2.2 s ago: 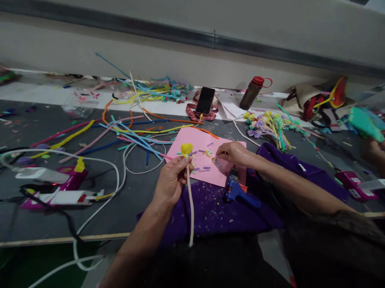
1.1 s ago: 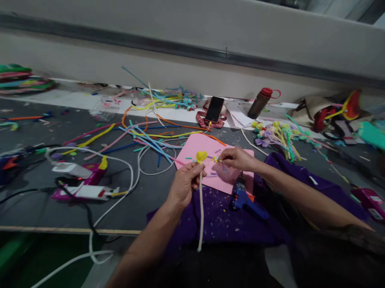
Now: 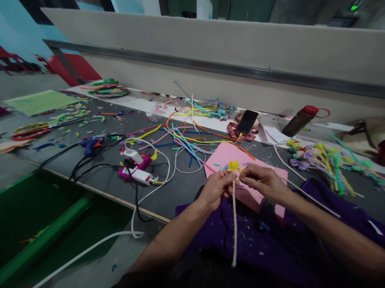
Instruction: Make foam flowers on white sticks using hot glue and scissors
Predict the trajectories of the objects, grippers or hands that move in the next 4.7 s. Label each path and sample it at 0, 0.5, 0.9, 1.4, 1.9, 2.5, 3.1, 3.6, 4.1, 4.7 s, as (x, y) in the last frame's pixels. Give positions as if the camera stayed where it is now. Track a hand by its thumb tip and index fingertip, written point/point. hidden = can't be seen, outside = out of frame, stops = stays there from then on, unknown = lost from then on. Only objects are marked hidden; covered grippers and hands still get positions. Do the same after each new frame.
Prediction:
yellow flower on a white stem: (235, 206) (234, 208) (236, 206) (241, 204) (239, 203) (235, 205) (245, 226) (242, 226) (241, 214) (239, 205)
blue hot glue gun: (266, 220) (266, 220) (266, 220) (266, 220) (266, 220) (266, 220) (270, 217) (281, 215) (294, 213) (274, 199)
left hand: (236, 174)/(236, 181) (237, 174)/(238, 183) (239, 175)/(238, 182) (241, 174)/(239, 181) (241, 174)/(238, 179) (235, 171)/(235, 180) (255, 197)/(250, 201) (253, 200)/(250, 204) (245, 185)/(246, 188) (238, 175)/(239, 184)
right hand: (243, 180)/(242, 182) (242, 181)/(241, 184) (243, 176)/(240, 175) (245, 173)/(245, 177) (245, 172)/(244, 177) (262, 172)/(254, 173) (280, 238)/(278, 216) unknown

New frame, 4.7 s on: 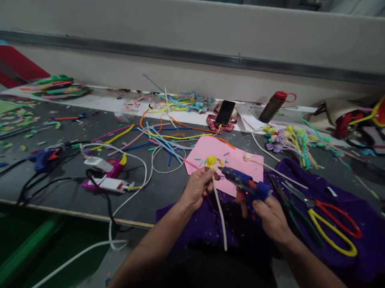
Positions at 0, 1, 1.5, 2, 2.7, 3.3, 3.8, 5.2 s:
yellow flower on a white stem: (217, 198) (219, 200) (218, 200) (216, 201) (216, 202) (214, 202) (214, 202) (214, 217)
left hand: (214, 169)/(217, 178) (217, 172)/(218, 179) (217, 172)/(219, 179) (217, 172)/(218, 181) (217, 171)/(217, 181) (215, 170)/(216, 181) (217, 171)/(216, 182) (227, 182)/(225, 193)
right hand: (252, 202)/(240, 202) (249, 197)/(247, 211) (251, 195)/(248, 211) (253, 196)/(250, 212) (253, 196)/(249, 209) (256, 195)/(248, 204) (250, 198)/(249, 212) (234, 187)/(229, 183)

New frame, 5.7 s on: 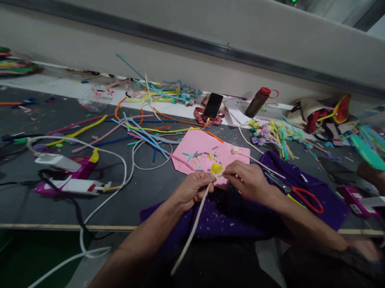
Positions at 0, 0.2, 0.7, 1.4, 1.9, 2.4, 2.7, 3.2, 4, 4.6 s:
yellow flower on a white stem: (198, 214) (193, 218) (192, 218) (191, 218) (190, 217) (202, 210) (196, 209) (204, 198) (213, 206) (193, 192)
left hand: (215, 177)/(214, 188) (216, 179)/(218, 186) (217, 179)/(212, 193) (216, 178)/(212, 193) (216, 177)/(212, 190) (206, 168)/(210, 172) (204, 168)/(207, 174) (204, 169)/(208, 171) (206, 174)/(207, 176) (202, 157)/(199, 160)
right hand: (226, 177)/(225, 177) (233, 173)/(230, 174) (225, 179)/(223, 177) (223, 180)/(223, 178) (226, 177)/(220, 175) (224, 201)/(217, 197) (214, 195)/(208, 193) (204, 182)/(206, 188) (207, 186)/(208, 192) (221, 154)/(216, 154)

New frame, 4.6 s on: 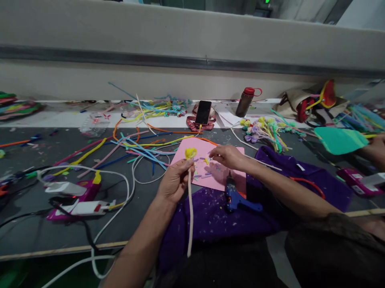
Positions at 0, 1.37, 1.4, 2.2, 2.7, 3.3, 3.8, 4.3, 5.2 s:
yellow flower on a white stem: (190, 197) (192, 192) (191, 192) (205, 197) (198, 199) (198, 200) (197, 194) (196, 194) (199, 199)
small yellow craft piece: (207, 162) (208, 152) (208, 151) hidden hidden hidden (192, 165) (192, 165) (195, 168)
left hand: (194, 163)/(192, 167) (189, 162)/(192, 164) (190, 163)/(192, 165) (193, 166)/(197, 172) (192, 168)/(195, 175) (193, 166)/(195, 174) (188, 163)/(191, 171) (193, 164)/(193, 172) (196, 166)/(197, 174)
right hand: (215, 157)/(211, 158) (212, 155)/(209, 154) (212, 155)/(209, 154) (197, 170)/(200, 168) (194, 173)/(199, 171) (193, 170)/(197, 171) (196, 156)/(198, 162) (195, 167)/(197, 167) (198, 167)/(200, 168)

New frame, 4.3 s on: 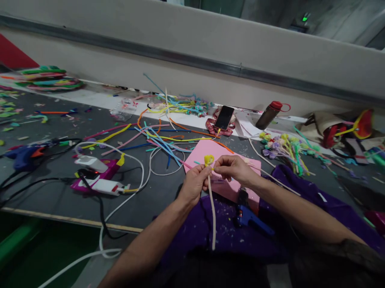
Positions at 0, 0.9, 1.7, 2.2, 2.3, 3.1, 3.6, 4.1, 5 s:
yellow flower on a white stem: (211, 198) (213, 204) (223, 205) (236, 211) (234, 212) (223, 206) (222, 207) stops
blue hot glue gun: (247, 214) (247, 214) (245, 208) (266, 202) (290, 201) (252, 198) (249, 195) (248, 195) (257, 203)
small yellow craft piece: (213, 168) (215, 171) (228, 182) (231, 189) (232, 191) hidden hidden hidden (225, 182)
left hand: (213, 166)/(211, 175) (216, 169)/(214, 177) (226, 178)/(227, 185) (233, 187)/(231, 191) (233, 187)/(231, 192) (225, 179)/(224, 185) stops
right hand: (215, 170)/(216, 171) (218, 171)/(219, 172) (253, 224)/(253, 208) (269, 216)/(267, 205) (283, 212)/(276, 203) (254, 213)/(249, 220) (251, 211)/(247, 217) (248, 209)/(246, 214) (258, 218)/(256, 210)

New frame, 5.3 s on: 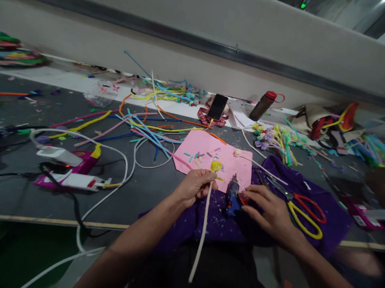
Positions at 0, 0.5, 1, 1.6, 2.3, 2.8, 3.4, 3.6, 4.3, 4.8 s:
yellow flower on a white stem: (206, 215) (207, 215) (206, 217) (199, 218) (196, 220) (196, 220) (199, 214) (207, 203) (213, 183) (210, 184)
blue hot glue gun: (233, 199) (233, 209) stops
left hand: (217, 174)/(215, 186) (218, 175)/(216, 187) (218, 176)/(216, 185) (222, 184)/(216, 193) (222, 184)/(216, 195) (223, 185)/(216, 193) (216, 175)/(218, 182) (210, 169)/(214, 172) (209, 168)/(208, 164) (203, 162)/(203, 160)
right hand: (246, 208)/(242, 196) (221, 184)/(219, 183) (222, 182)/(222, 182) (233, 177)/(230, 178) (225, 178)/(225, 180) (224, 178)/(223, 180) (236, 163)/(235, 164) (224, 178)/(225, 182) (208, 164)/(212, 172) (204, 166)/(209, 173)

